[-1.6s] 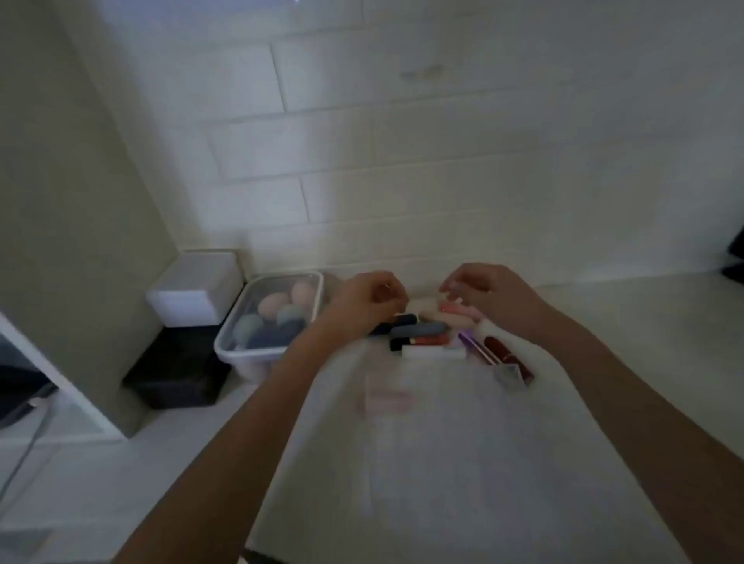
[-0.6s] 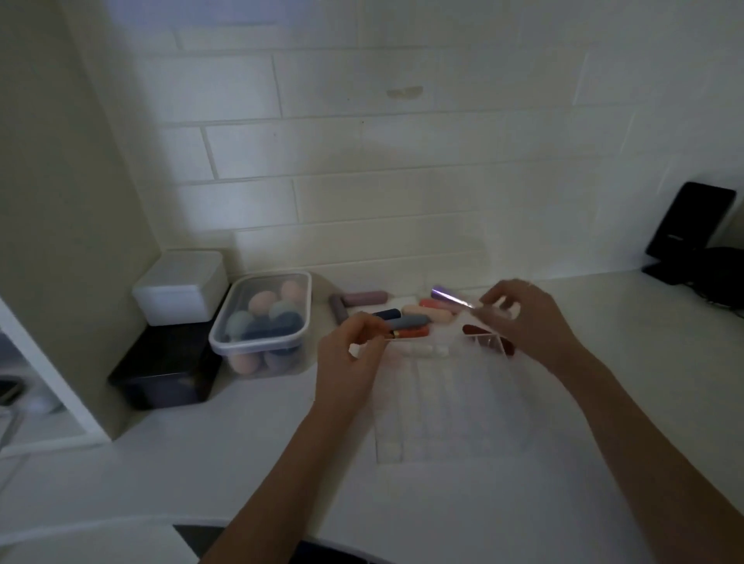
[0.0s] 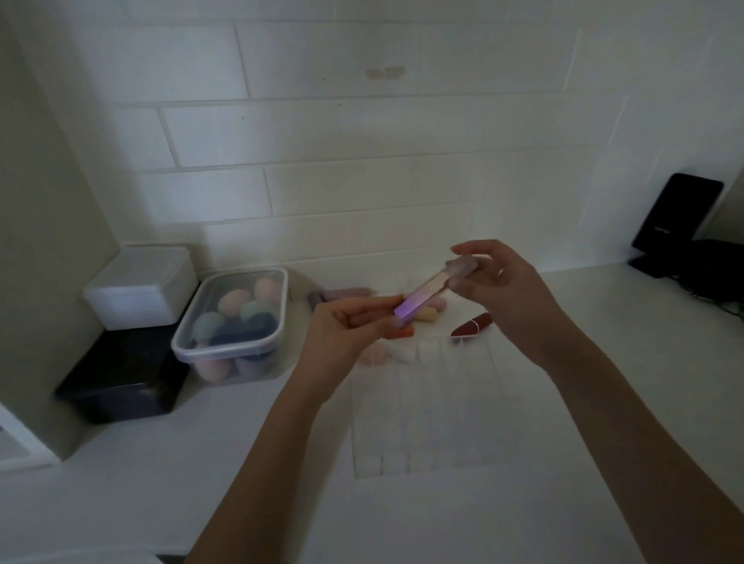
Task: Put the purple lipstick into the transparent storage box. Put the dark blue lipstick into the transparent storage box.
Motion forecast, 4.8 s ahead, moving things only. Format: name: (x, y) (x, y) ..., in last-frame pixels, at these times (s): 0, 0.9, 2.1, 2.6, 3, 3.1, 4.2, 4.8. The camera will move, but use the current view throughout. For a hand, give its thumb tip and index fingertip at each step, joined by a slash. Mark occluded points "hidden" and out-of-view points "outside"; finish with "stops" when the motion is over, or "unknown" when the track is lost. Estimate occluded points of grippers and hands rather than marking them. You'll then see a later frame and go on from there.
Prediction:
shiny purple lipstick: (428, 292) (365, 306) (358, 329) (353, 333) stops
dark blue lipstick: hidden hidden hidden (357, 285) (387, 282) (394, 284) (379, 327) (377, 353)
dark red lipstick: (471, 328) (471, 328) (471, 328) (471, 328) (471, 328) (471, 328) (471, 328) (619, 428)
left hand: (398, 324)/(405, 301) (355, 302)/(352, 286) (338, 322)/(354, 316) (360, 297)/(359, 280) (381, 309)/(385, 277) (386, 315)/(392, 274) (338, 288)/(345, 283) (377, 387)/(386, 353)
right hand: (449, 284)/(451, 252) (390, 317)/(379, 278) (347, 333)/(350, 311) (423, 249)/(409, 246) (391, 279)/(393, 253) (401, 278)/(402, 255) (375, 336)/(379, 301) (515, 351)/(517, 293)

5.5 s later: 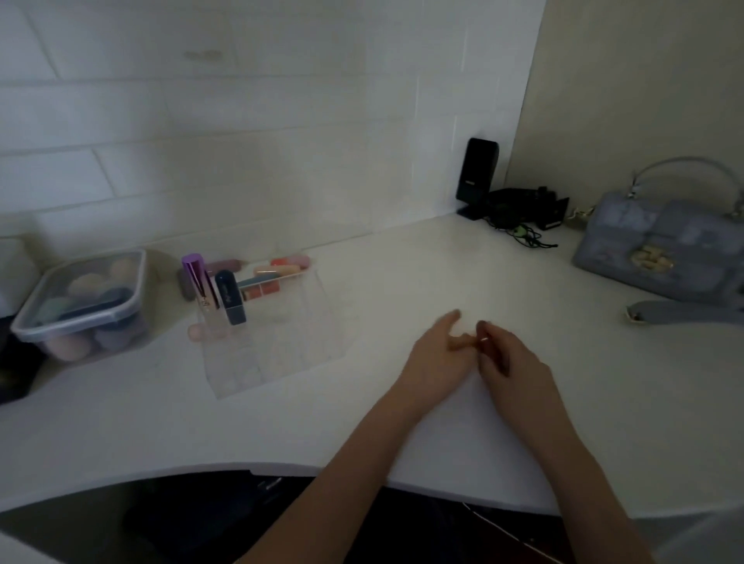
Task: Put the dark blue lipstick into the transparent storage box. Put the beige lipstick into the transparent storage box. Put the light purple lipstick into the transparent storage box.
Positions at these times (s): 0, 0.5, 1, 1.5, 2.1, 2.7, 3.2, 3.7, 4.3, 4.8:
beige lipstick: (277, 270) (277, 270) (277, 270) (282, 268) (231, 230) (251, 275) (250, 289) stops
light purple lipstick: (223, 267) (223, 267) (223, 267) hidden hidden hidden hidden hidden (237, 239) (285, 252)
dark red lipstick: (491, 348) (297, 238) (251, 283) (267, 284) stops
left hand: (480, 348)/(460, 313) (229, 259)/(234, 242) (192, 276)/(194, 266) (221, 271)/(232, 251) (203, 213)/(213, 207) (177, 258)/(181, 241) (213, 280)/(223, 263) (228, 272)/(232, 272) (219, 260)/(218, 236) (202, 304)/(212, 286)
right hand: (480, 350)/(478, 318) (322, 249)/(317, 240) (286, 293)/(274, 283) (290, 271)/(288, 262) (244, 244)/(232, 217) (248, 277)/(236, 254) (243, 221)/(237, 214) (230, 273)/(233, 264) (244, 210)/(245, 213) (293, 228)/(299, 230)

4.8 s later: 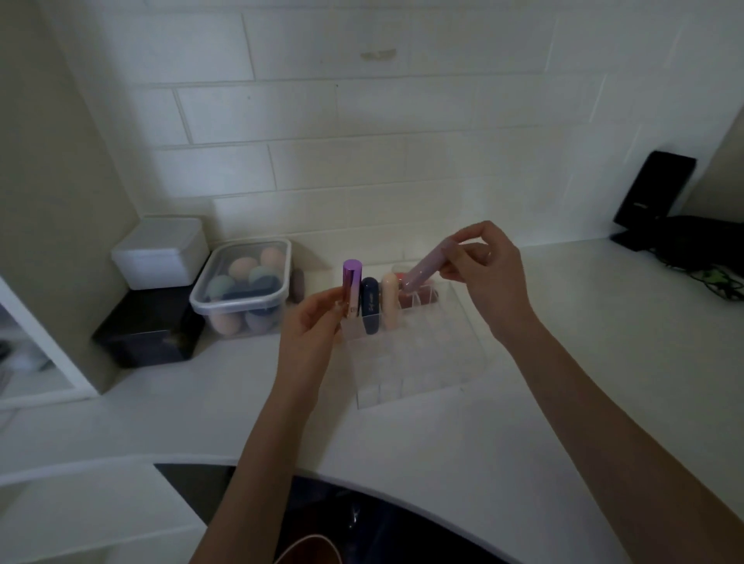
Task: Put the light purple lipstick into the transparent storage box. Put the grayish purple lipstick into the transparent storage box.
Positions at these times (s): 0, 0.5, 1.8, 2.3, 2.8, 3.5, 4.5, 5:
light purple lipstick: (428, 265) (423, 259) (414, 297) stops
grayish purple lipstick: (298, 285) (298, 285) (298, 285) hidden hidden (370, 207) (443, 270) (436, 297)
left hand: (343, 306)/(354, 290) (350, 285)/(342, 258) (331, 321)/(338, 297) (323, 291)/(341, 265) (319, 286)/(319, 277) (373, 211)/(352, 204) (307, 266)/(324, 241) (329, 261)/(349, 244)
right hand: (446, 242)/(450, 244) (452, 236)/(470, 251) (408, 285)/(407, 274) (429, 254)/(425, 240) (416, 249)/(410, 239) (401, 204)/(405, 197) (444, 255)/(453, 243) (440, 246)/(439, 243)

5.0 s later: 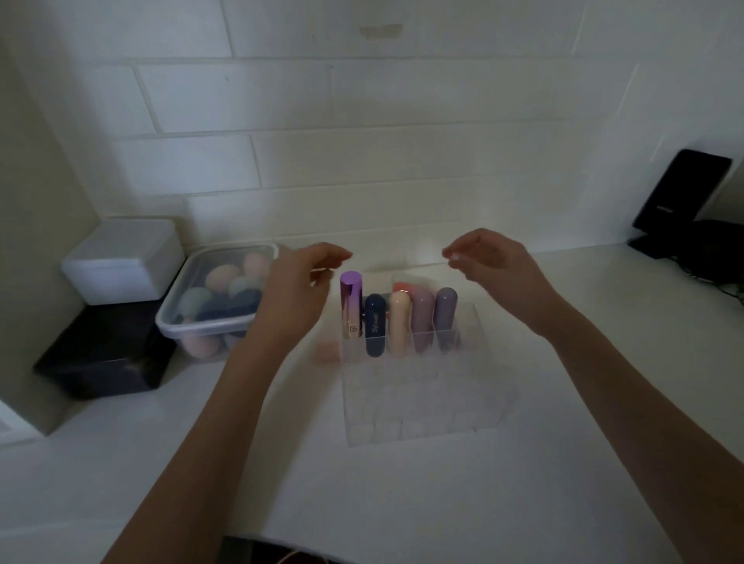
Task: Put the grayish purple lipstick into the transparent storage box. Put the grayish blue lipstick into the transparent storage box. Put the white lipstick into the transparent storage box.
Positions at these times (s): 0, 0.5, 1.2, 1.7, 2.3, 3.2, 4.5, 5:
grayish blue lipstick: hidden (387, 297) (398, 253) (414, 223) (466, 247) (468, 315) stops
left hand: (321, 273)/(345, 253) (376, 298)/(380, 292) (379, 281)/(380, 251) (387, 245)/(392, 219) (417, 230)/(409, 193) (336, 329)/(355, 317) (355, 299)/(362, 294) unknown
right hand: (450, 258)/(448, 255) (399, 288)/(388, 287) (418, 241)/(420, 227) (443, 207)/(443, 194) (456, 248)/(456, 199) (462, 275)/(450, 270) unknown

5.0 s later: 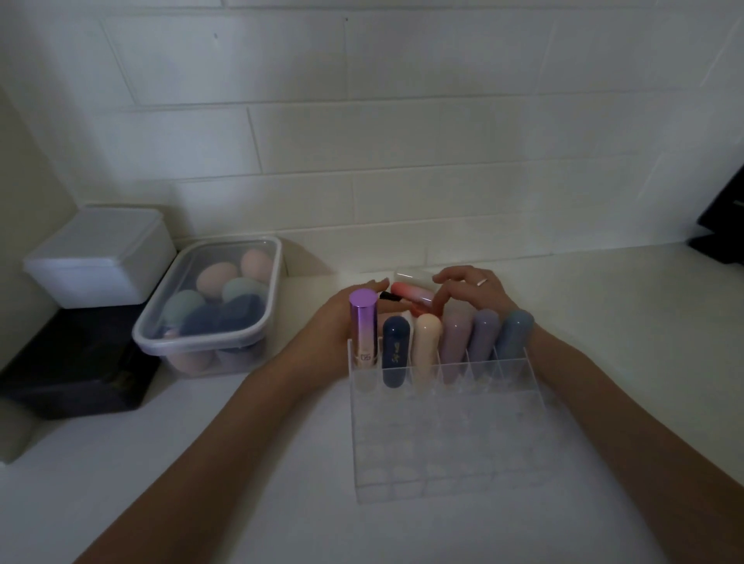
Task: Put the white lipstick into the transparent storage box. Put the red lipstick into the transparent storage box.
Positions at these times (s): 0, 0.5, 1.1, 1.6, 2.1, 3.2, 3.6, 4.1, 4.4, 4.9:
white lipstick: hidden (413, 305) (405, 263) (402, 259) (353, 325) (368, 383) stops
red lipstick with black cap: (407, 305) (407, 305) (407, 305) (407, 305) (407, 305) (407, 305) (407, 305) (407, 305) (404, 311) (417, 284)

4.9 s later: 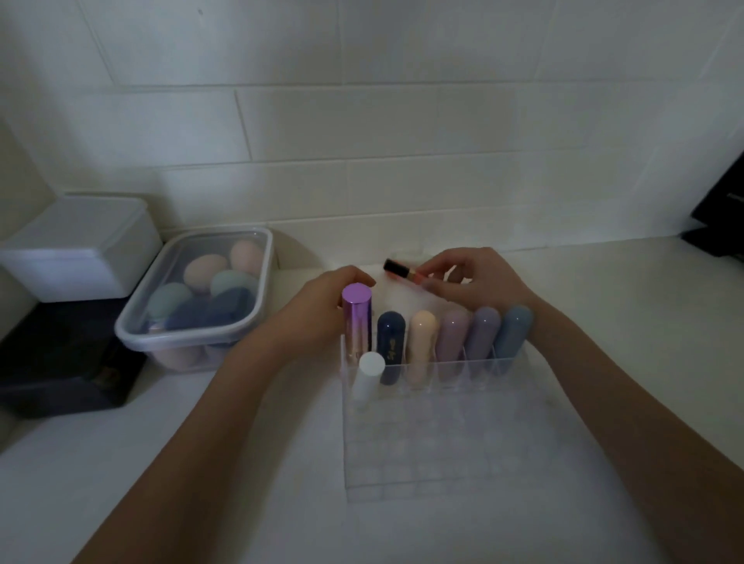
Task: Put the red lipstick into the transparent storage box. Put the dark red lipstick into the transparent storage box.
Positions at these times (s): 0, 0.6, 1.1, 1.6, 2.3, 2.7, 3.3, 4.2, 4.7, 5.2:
red lipstick with black cap: (413, 277) (456, 227) (446, 293) (432, 354) (401, 392) stops
coral-pink gradient lipstick: (405, 286) (405, 286) (405, 286) (405, 286) (405, 286) (405, 286) (408, 275) (391, 292) stops
left hand: (357, 312)/(373, 287) (360, 350)/(370, 329) (287, 331)/(301, 301) (382, 380)/(384, 362) (339, 370)/(358, 331) (342, 366)/(364, 361) (387, 333)/(393, 326) (383, 322)/(388, 295) (400, 345)/(383, 343) (389, 343)/(398, 315)
right hand: (418, 280)/(415, 276) (447, 246)/(454, 181) (459, 263)/(470, 254) (426, 331)/(448, 305) (594, 245)/(550, 242) (494, 360)/(492, 378) (403, 285)/(395, 259) (402, 290)/(396, 261) (451, 321)/(425, 307) (459, 303)/(447, 280)

